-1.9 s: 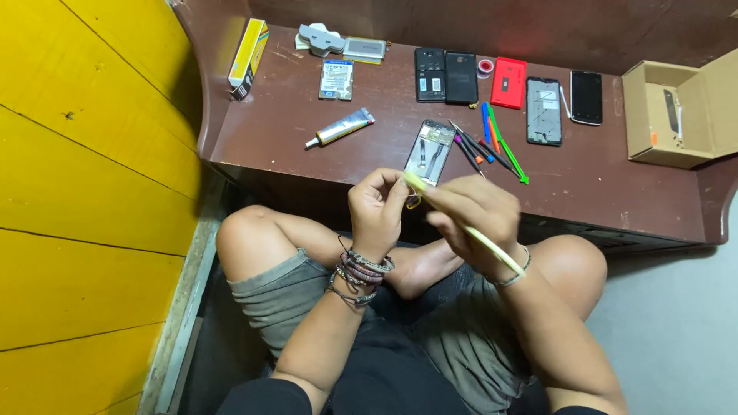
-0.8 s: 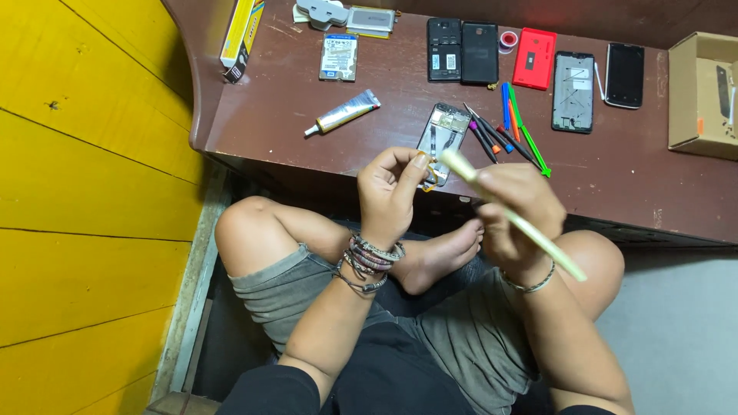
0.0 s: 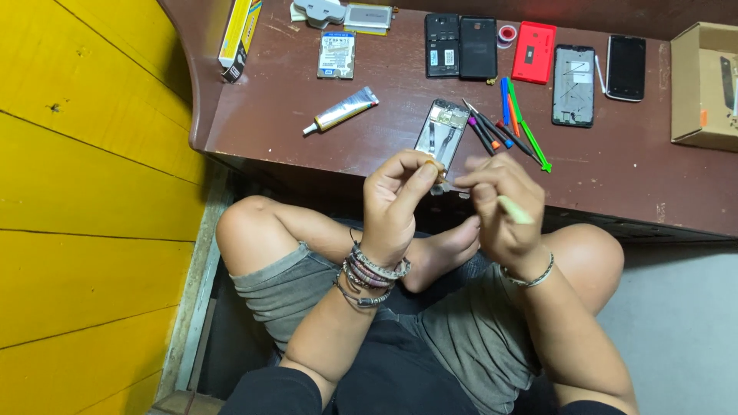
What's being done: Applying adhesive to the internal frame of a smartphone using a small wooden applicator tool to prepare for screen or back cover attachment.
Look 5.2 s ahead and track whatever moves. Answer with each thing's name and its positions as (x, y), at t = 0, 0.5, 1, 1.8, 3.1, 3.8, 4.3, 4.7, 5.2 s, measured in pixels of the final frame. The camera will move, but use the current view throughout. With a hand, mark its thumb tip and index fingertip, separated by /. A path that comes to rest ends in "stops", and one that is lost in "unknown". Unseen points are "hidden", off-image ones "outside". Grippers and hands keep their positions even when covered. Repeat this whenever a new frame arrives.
pale green brush: (507, 206) (488, 195) (496, 190) (506, 213) (463, 230) (482, 191) (475, 210) (468, 217) (499, 213)
small phone part with orange flex cable: (439, 175) (445, 188) (448, 195) (429, 181) (423, 172) (431, 173) (455, 171) (436, 169) (425, 165)
left hand: (434, 166)/(440, 170) (442, 182)/(447, 181) (443, 182)/(446, 183) (421, 166)/(423, 168) (409, 159)/(413, 159) (424, 168)/(429, 168) (448, 173)/(459, 162) (441, 174)/(454, 169) (427, 172)/(437, 175)
right hand: (480, 181)/(458, 182) (449, 207)/(440, 195) (458, 191)/(448, 193) (482, 198)/(468, 186) (436, 213)/(434, 202) (437, 192)/(446, 184) (462, 169)/(463, 177) (443, 181)/(445, 186) (476, 205)/(467, 182)

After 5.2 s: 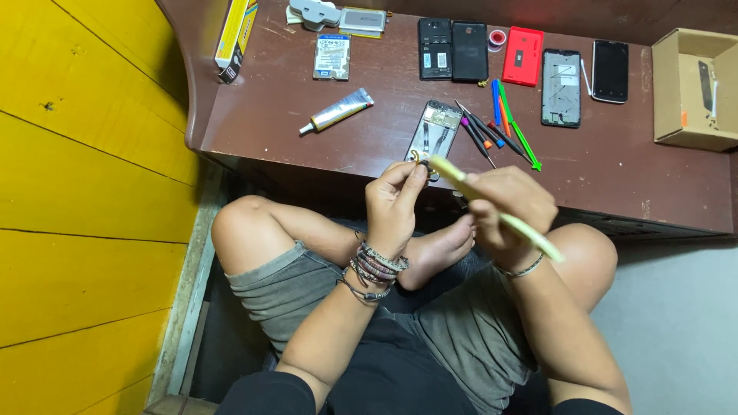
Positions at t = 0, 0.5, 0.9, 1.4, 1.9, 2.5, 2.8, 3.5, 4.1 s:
pale green brush: (494, 207) (476, 207) (477, 205) (480, 184) (479, 180) (479, 175) (513, 196) (479, 182) (477, 201)
small phone part with orange flex cable: (420, 161) (409, 157) (405, 157) (443, 177) (446, 180) (436, 181) (419, 175) (416, 173) (414, 181)
left hand: (422, 168)/(432, 171) (410, 161)/(421, 158) (404, 162)/(416, 156) (443, 181)/(444, 186) (447, 185)/(443, 152) (434, 177)/(438, 179) (413, 174)/(417, 178) stops
right hand: (471, 200)/(462, 177) (452, 187)/(448, 183) (450, 185)/(449, 189) (450, 186)/(450, 178) (456, 185)/(452, 186) (454, 181)/(447, 182) (506, 186)/(472, 171) (456, 168)/(445, 163) (452, 194)/(441, 183)

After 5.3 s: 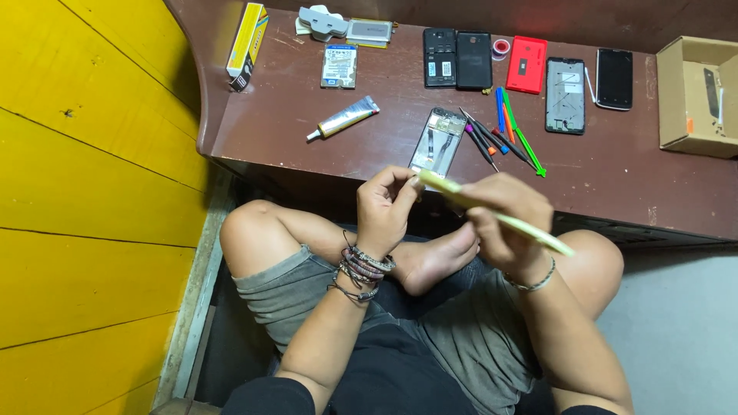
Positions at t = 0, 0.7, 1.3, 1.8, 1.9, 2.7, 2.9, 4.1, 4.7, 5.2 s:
pale green brush: (491, 211) (475, 173) (476, 213) (483, 199) (485, 206) (487, 221) (500, 196) (470, 187) (451, 200) (514, 214)
small phone part with orange flex cable: (417, 180) (431, 179) (413, 165) (410, 169) (410, 167) (426, 175) (428, 178) (432, 176) (433, 176) (421, 173)
left hand: (418, 180)/(422, 184) (427, 176)/(431, 175) (414, 176)/(408, 163) (408, 174)/(390, 168) (409, 173)/(390, 170) (421, 183)/(412, 184) (424, 184)/(413, 186) (431, 182)/(413, 166) (432, 183)/(431, 178) (420, 176)/(422, 172)
right hand: (469, 207)/(457, 191) (454, 166)/(454, 143) (450, 201)/(443, 189) (458, 183)/(451, 170) (459, 190)/(452, 175) (457, 206)/(446, 196) (470, 178)/(458, 168) (438, 193)/(440, 187) (431, 196)/(432, 189) (492, 205)/(471, 183)

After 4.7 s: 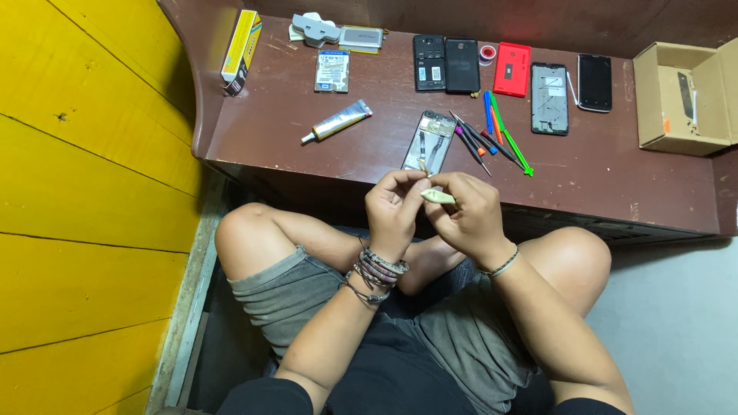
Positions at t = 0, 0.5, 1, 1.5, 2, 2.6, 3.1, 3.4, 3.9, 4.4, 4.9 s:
pale green brush: (445, 197) (506, 209) (468, 225) (453, 222) (472, 208) (476, 183) (470, 187) (524, 198) (486, 209) (473, 197) (478, 200)
small phone part with orange flex cable: (427, 174) (415, 172) (415, 171) (407, 169) (404, 167) (435, 183) (432, 187) (422, 187) (419, 189) (416, 187) (407, 181)
left hand: (426, 181)/(424, 176) (414, 175)/(416, 171) (414, 177)/(416, 174) (405, 173)/(407, 170) (403, 176)/(404, 174) (429, 191)/(430, 187) (431, 186)/(432, 181) (422, 182)/(423, 180) (420, 186)/(422, 184) (414, 182)/(416, 181) (404, 171)/(408, 171)
right hand: (425, 194)/(426, 187) (485, 200)/(464, 180) (438, 212)/(432, 197) (425, 208)/(420, 194) (439, 191)/(430, 185) (441, 186)/(438, 184) (434, 193)/(433, 194) (524, 193)/(471, 178) (451, 201)/(441, 180) (445, 187)/(434, 175) (447, 187)/(439, 172)

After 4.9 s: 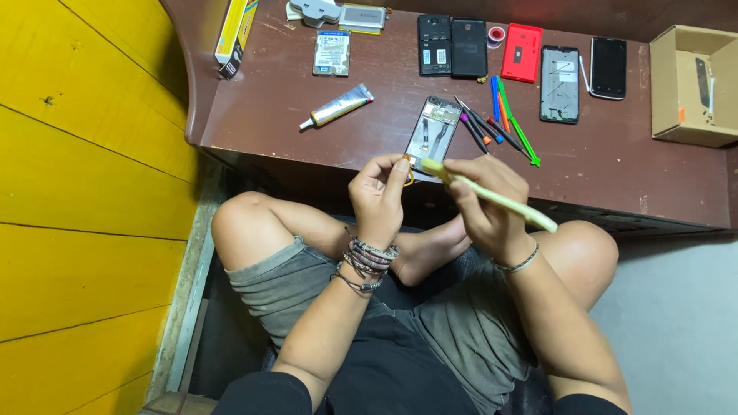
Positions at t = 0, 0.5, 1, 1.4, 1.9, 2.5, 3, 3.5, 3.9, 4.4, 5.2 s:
pale green brush: (484, 193) (466, 205) (489, 192) (487, 197) (500, 197) (466, 192) (459, 210) (462, 206) (477, 205) (473, 196) (492, 166)
small phone part with orange flex cable: (409, 171) (409, 168) (410, 175) (409, 177) (405, 169) (432, 185) (442, 179) (415, 166) (414, 160) (402, 158) (414, 133)
left hand: (406, 161)/(410, 160) (408, 160)/(413, 159) (401, 162)/(409, 162) (403, 162)/(411, 164) (397, 158)/(404, 158) (428, 179)/(430, 176) (449, 191)/(443, 165) (415, 173)/(422, 170) (422, 170)/(424, 165) (406, 163)/(410, 160) (415, 141)/(418, 138)
right hand: (452, 179)/(443, 163) (434, 194)/(427, 171) (453, 177)/(444, 162) (450, 182)/(442, 165) (463, 179)/(451, 183) (423, 195)/(430, 189) (442, 177)/(444, 180) (447, 179)/(441, 187) (441, 187)/(435, 176) (438, 179)/(432, 168) (459, 145)/(458, 133)

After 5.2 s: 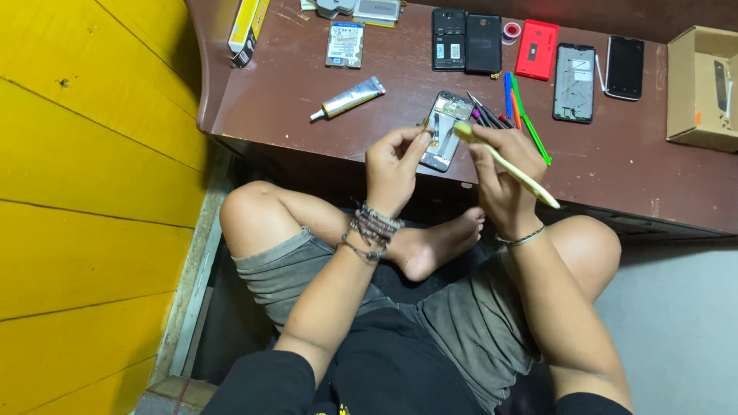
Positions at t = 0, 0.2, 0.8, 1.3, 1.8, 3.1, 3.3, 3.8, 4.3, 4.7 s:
pale green brush: (504, 163) (485, 156) (456, 125) (440, 130) (453, 120) (445, 140) (434, 138) (445, 137) stops
small phone part with orange flex cable: (426, 128) (434, 124) (408, 105) (408, 107) stops
left hand: (427, 136)/(429, 133) (437, 131)/(439, 126) (408, 117)/(410, 114) stops
right hand: (472, 141)/(471, 128) (455, 141)/(454, 129) (435, 116)/(436, 105) (424, 124)/(421, 117) (433, 111)/(432, 104) (426, 132)/(425, 124) (425, 132)/(422, 126) (430, 126)/(428, 118) stops

